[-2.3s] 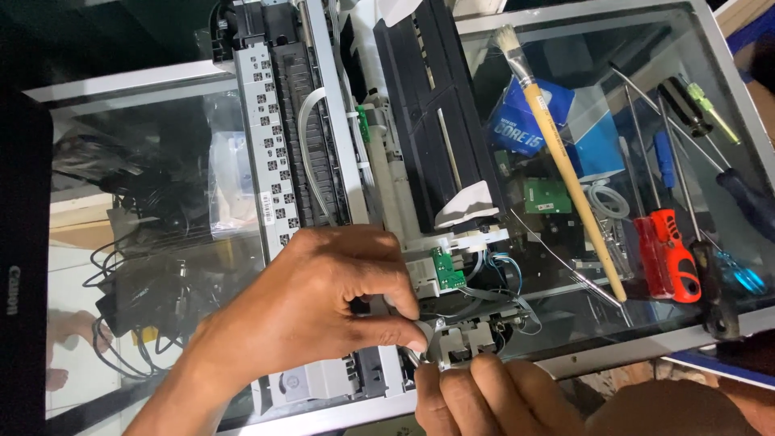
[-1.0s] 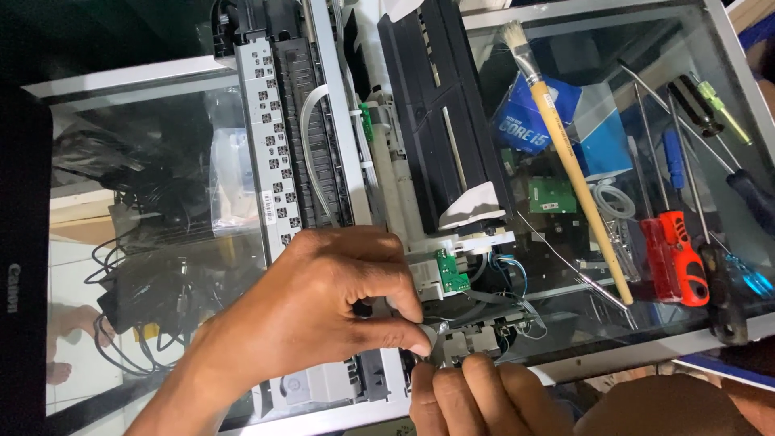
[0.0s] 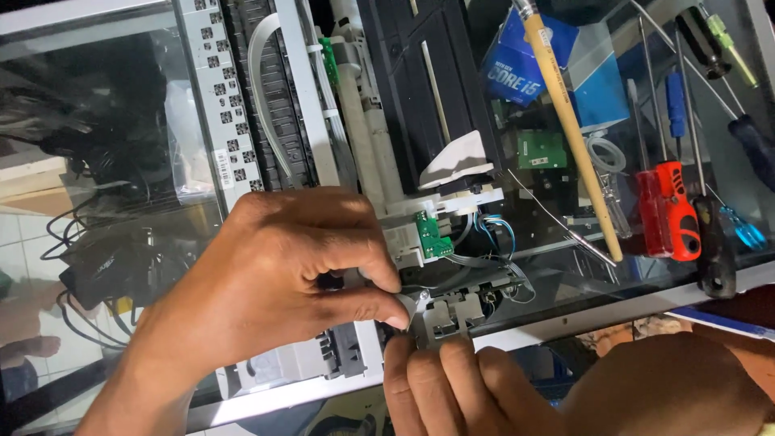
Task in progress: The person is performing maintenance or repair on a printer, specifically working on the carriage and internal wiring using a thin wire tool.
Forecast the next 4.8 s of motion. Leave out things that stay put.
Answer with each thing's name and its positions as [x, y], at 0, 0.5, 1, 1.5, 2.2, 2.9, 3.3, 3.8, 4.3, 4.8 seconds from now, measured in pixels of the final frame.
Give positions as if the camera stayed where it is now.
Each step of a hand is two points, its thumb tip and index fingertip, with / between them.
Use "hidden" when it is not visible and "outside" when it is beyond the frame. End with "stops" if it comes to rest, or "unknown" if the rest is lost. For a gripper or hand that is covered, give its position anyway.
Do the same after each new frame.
small metal spring: hidden hidden hidden hidden hidden hidden [402, 353] [418, 355] [418, 354] [423, 359]
left hand: [410, 326]/[394, 297] [412, 323]/[395, 296] [412, 325]/[391, 298] [413, 315]/[391, 300] [410, 317]/[396, 300] [410, 330]/[401, 296] [419, 325]/[404, 294] [422, 314]/[406, 294] [428, 335]/[419, 314] [420, 317]/[404, 303]
right hand: [396, 357]/[403, 350] [399, 359]/[406, 347] [404, 356]/[419, 351] [379, 372]/[383, 338] [399, 333]/[396, 342] [396, 370]/[414, 374] [417, 381]/[428, 378] [443, 383]/[445, 363] [441, 376]/[444, 369] [432, 372]/[429, 373]

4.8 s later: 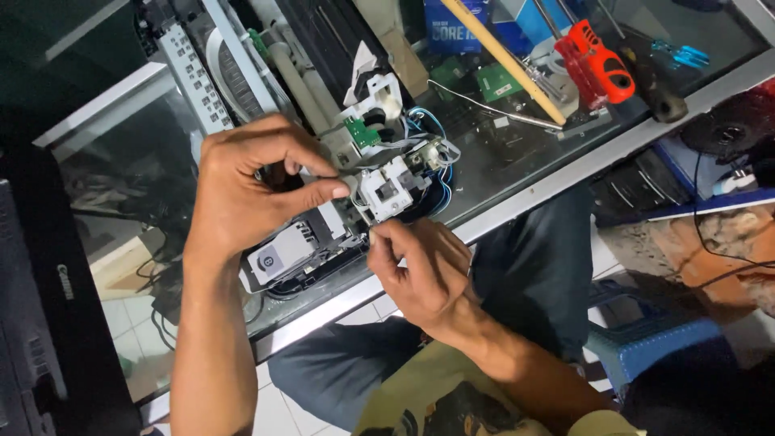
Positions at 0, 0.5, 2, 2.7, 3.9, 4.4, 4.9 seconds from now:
small metal spring: [368, 222] [354, 225] hidden hidden hidden [371, 225] [406, 275]
left hand: [352, 188]/[333, 177] [351, 188]/[334, 181] [338, 191]/[315, 178] [335, 177]/[309, 182] [327, 173]/[313, 180] [341, 196]/[328, 179] [347, 253]/[343, 252]
right hand: [379, 232]/[376, 232] [378, 235]/[376, 222] [341, 210]/[288, 198] [319, 209]/[305, 202] [331, 202]/[349, 207] [388, 212]/[401, 213] [430, 271]/[425, 268]

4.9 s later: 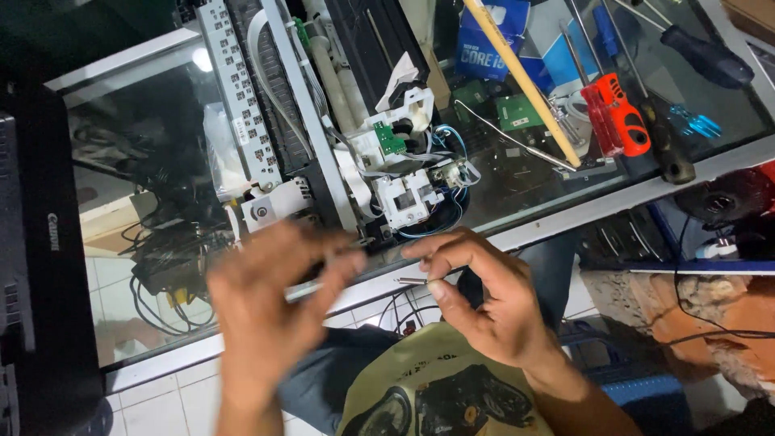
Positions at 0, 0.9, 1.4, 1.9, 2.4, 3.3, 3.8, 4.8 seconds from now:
thin metal wire hook tool: [515, 140] [515, 140] [515, 140] [515, 140] [515, 140] [515, 140] [515, 140] [550, 171]
small metal spring: [412, 281] [419, 264] [418, 265] [420, 261] [423, 260] [419, 266] [397, 275] [392, 261]
left hand: [360, 250]/[354, 248] [443, 294]/[382, 221] [450, 300]/[376, 228] [445, 286]/[379, 222] [442, 283]/[381, 227] [402, 298]/[398, 273] [402, 286]/[406, 278] [396, 278]/[396, 259]
right hand: [437, 281]/[431, 278] [440, 269]/[440, 260] [437, 271]/[437, 262] [441, 267]/[440, 258] [443, 267]/[442, 259] [437, 276]/[441, 268] [435, 283]/[435, 266] [572, 191]/[571, 178]

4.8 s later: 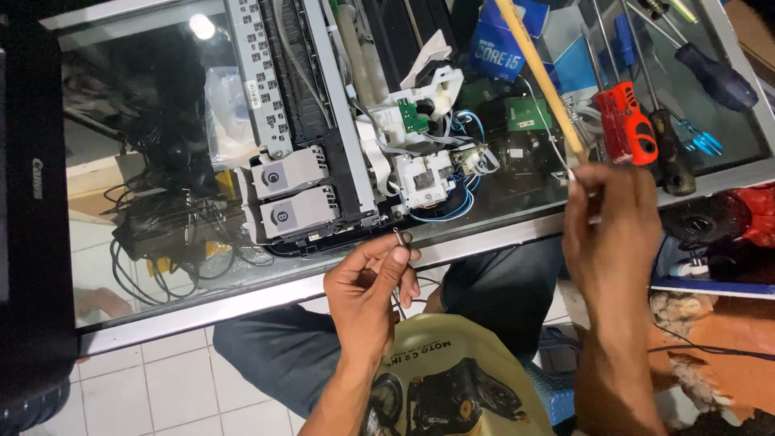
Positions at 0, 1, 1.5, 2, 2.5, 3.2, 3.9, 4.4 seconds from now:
thin metal wire hook tool: [564, 165] [498, 280] [495, 277] [487, 282] [493, 285] [466, 294] [449, 297] [470, 295]
small metal spring: [400, 239] [394, 248] [395, 245] [393, 230] [395, 233] [393, 219] [387, 220] [397, 228]
left hand: [403, 255]/[404, 238] [400, 261]/[390, 248] [400, 259]/[392, 247] [396, 247]/[397, 241] [401, 249]/[400, 244] [401, 234]/[412, 248] [400, 231]/[411, 247] [412, 241]/[409, 246]
right hand: [582, 188]/[583, 174] [537, 317]/[517, 277] [524, 319]/[515, 278] [507, 319]/[510, 282] [512, 326]/[516, 290] [483, 316]/[487, 307] [466, 324]/[449, 294] [495, 325]/[483, 293]

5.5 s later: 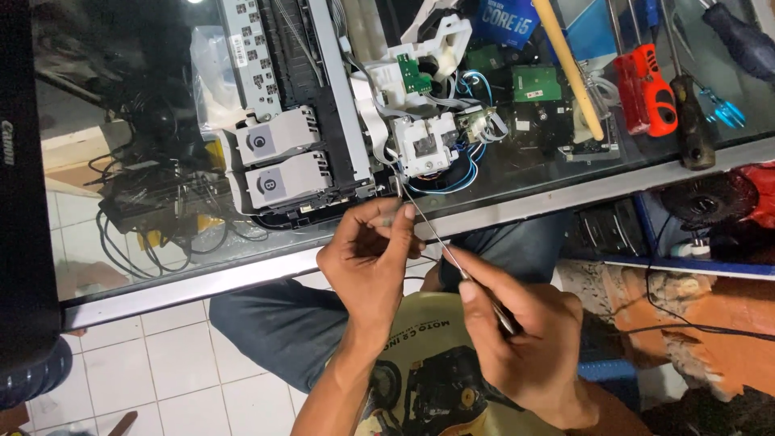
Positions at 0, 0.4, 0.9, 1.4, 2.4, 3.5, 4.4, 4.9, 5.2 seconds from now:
thin metal wire hook tool: [455, 263] [436, 248] [430, 245] [410, 234] [402, 233] [422, 234] [425, 218] [433, 221] [428, 216]
left hand: [408, 213]/[396, 206] [406, 212]/[400, 210] [404, 211]/[400, 209] [401, 219]/[407, 224] [393, 207]/[400, 223] [393, 209]/[409, 214] [400, 215]/[397, 204] [440, 236]/[389, 179] [450, 233]/[390, 175]
right hand: [468, 289]/[456, 251] [440, 264]/[440, 231] [438, 267]/[438, 232] [417, 264]/[421, 236] [411, 265]/[414, 239] [422, 252]/[430, 215] [424, 235]/[430, 203] [441, 231]/[440, 203] [440, 228]/[435, 202]

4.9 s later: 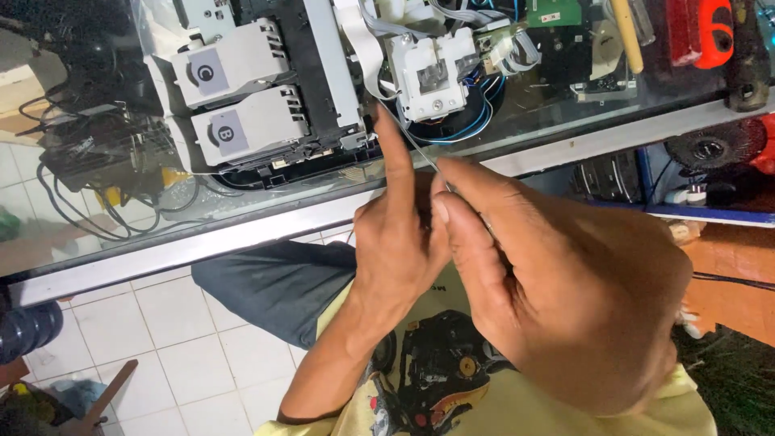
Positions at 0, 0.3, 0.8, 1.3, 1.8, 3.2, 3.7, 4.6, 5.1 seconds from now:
thin metal wire hook tool: [444, 182] [438, 175] [433, 180] [425, 200] [433, 204] [480, 243] [517, 270] [494, 276] [648, 148]
small metal spring: hidden hidden hidden hidden hidden hidden [400, 186] [387, 200] [431, 208]
left hand: [446, 196]/[383, 125] [457, 192]/[384, 119] [445, 191]/[382, 122] [459, 168]/[382, 111] [455, 167]/[386, 112] [399, 163]/[367, 155] [404, 184]/[391, 169] [367, 181]/[373, 178] [434, 215]/[430, 200]
right hand: [454, 195]/[453, 157] [453, 191]/[448, 156] [453, 210]/[451, 171] [431, 220]/[438, 189] [441, 242]/[445, 192] [509, 283]/[496, 237] [581, 313]/[552, 270] [536, 303]/[481, 305] [658, 163]/[639, 130]

